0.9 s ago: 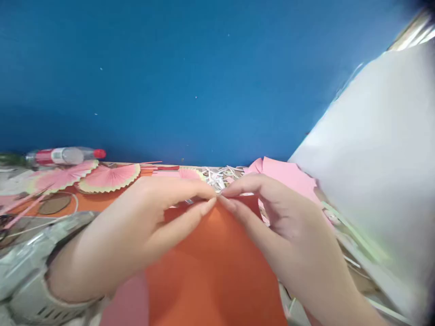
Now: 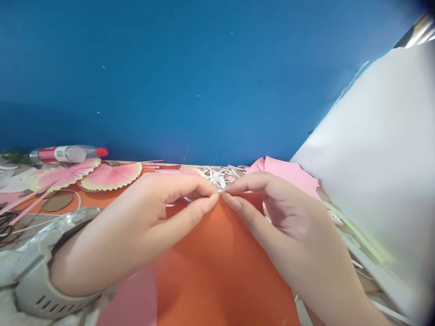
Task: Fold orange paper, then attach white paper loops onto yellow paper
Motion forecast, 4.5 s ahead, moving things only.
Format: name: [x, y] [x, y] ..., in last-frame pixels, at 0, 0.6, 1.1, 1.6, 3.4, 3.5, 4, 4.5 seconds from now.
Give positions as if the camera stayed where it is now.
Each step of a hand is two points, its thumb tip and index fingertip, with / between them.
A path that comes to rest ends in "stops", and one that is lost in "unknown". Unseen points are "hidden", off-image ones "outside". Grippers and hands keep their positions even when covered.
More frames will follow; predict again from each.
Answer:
orange paper sheet: [221, 267] [223, 269] [218, 264] [219, 262] [240, 148] [239, 150] [244, 171] [252, 151]
left hand: [214, 199]/[229, 210] [216, 197]/[222, 214] [208, 203]/[210, 205] [197, 188]/[192, 199] [161, 141]/[158, 152] [164, 146]/[157, 161] [169, 156]/[167, 173] [161, 151]/[159, 162]
right hand: [231, 196]/[223, 195] [233, 195]/[224, 196] [242, 188]/[244, 206] [250, 182]/[254, 205] [310, 152]/[300, 157] [307, 154]/[297, 158] [311, 149]/[302, 158] [330, 143]/[321, 152]

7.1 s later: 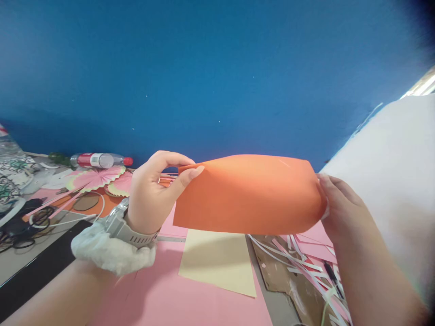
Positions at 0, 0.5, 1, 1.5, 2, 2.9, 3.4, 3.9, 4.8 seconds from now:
orange paper sheet: [248, 195] [226, 236] [241, 234] [234, 269] [250, 259] [253, 272] [250, 263] [255, 265] [248, 269]
left hand: [197, 169]/[193, 166] [215, 191]/[212, 192] [225, 186]/[229, 191] [226, 183]/[220, 194] [219, 190]/[211, 196] [225, 194]/[230, 183] [223, 186]/[222, 195] [219, 180]/[218, 193] [189, 159]/[185, 169]
right hand: [320, 173]/[315, 175] [230, 224]/[229, 186] [256, 237]/[248, 229] [259, 249]/[269, 267] [259, 228]/[266, 249] [265, 236]/[275, 253] [264, 220]/[280, 246] [261, 218]/[282, 241] [283, 216]/[302, 240]

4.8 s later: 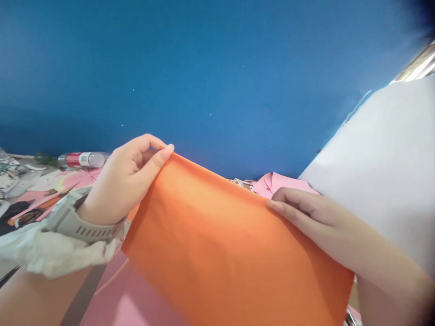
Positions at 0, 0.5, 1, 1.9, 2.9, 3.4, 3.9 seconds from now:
orange paper sheet: [235, 254] [206, 249] [231, 266] [238, 280] [235, 281] [227, 280] [219, 270]
left hand: [174, 149]/[172, 160] [187, 163]/[184, 171] [222, 206]/[210, 227] [230, 214]/[223, 235] [226, 214]/[216, 237] [223, 211]/[214, 234] [219, 197]/[208, 218]
right hand: [270, 202]/[289, 225] [271, 185]/[263, 180] [243, 203]/[238, 203] [240, 199]/[238, 215] [240, 203]/[237, 213] [238, 199]/[246, 217] [234, 203]/[253, 225]

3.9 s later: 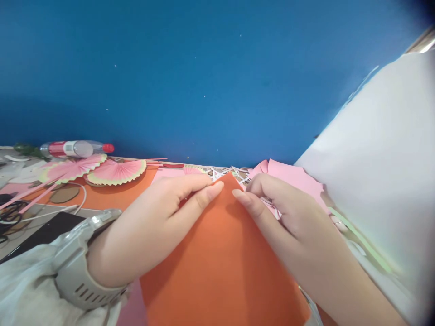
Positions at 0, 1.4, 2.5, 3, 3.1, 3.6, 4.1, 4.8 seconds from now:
orange paper sheet: [224, 263] [235, 268] [236, 269] [226, 254] [224, 254] [217, 244] [215, 236] [212, 236]
left hand: [223, 187]/[210, 209] [235, 207]/[213, 233] [235, 203]/[216, 229] unknown
right hand: [238, 192]/[258, 214] [246, 184]/[251, 206] [251, 190]/[246, 198] [249, 189]/[259, 209] [250, 189]/[264, 210] [249, 188]/[264, 209] [256, 184]/[266, 207] [245, 192]/[263, 209]

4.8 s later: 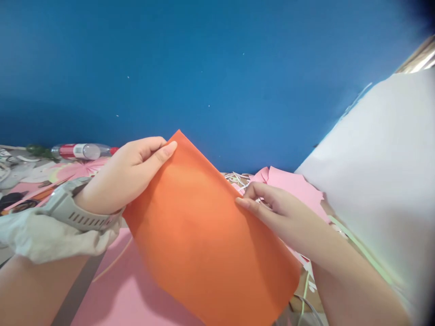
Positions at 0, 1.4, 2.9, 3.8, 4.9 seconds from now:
orange paper sheet: [207, 235] [197, 228] [182, 241] [223, 221] [230, 199]
left hand: [176, 145]/[158, 168] [148, 134]/[143, 148] [205, 200]/[189, 212] [193, 185]/[192, 191] [190, 163]/[194, 161]
right hand: [241, 196]/[259, 213] [254, 200]/[270, 217] [254, 202]/[259, 218] unknown

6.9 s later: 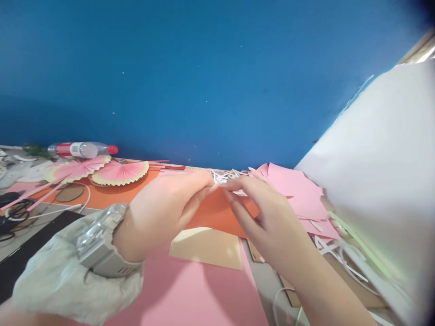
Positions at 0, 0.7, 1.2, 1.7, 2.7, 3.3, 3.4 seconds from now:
orange paper sheet: [219, 210] [200, 199] [181, 191] [219, 225] [231, 224] [212, 241] [204, 247]
left hand: [205, 184]/[204, 198] [175, 149]/[169, 159] unknown
right hand: [231, 194]/[223, 196] [244, 184]/[238, 192] [246, 184]/[241, 193] [234, 203]/[222, 208] [277, 188]/[273, 197] [269, 189]/[268, 198] [256, 191]/[252, 200]

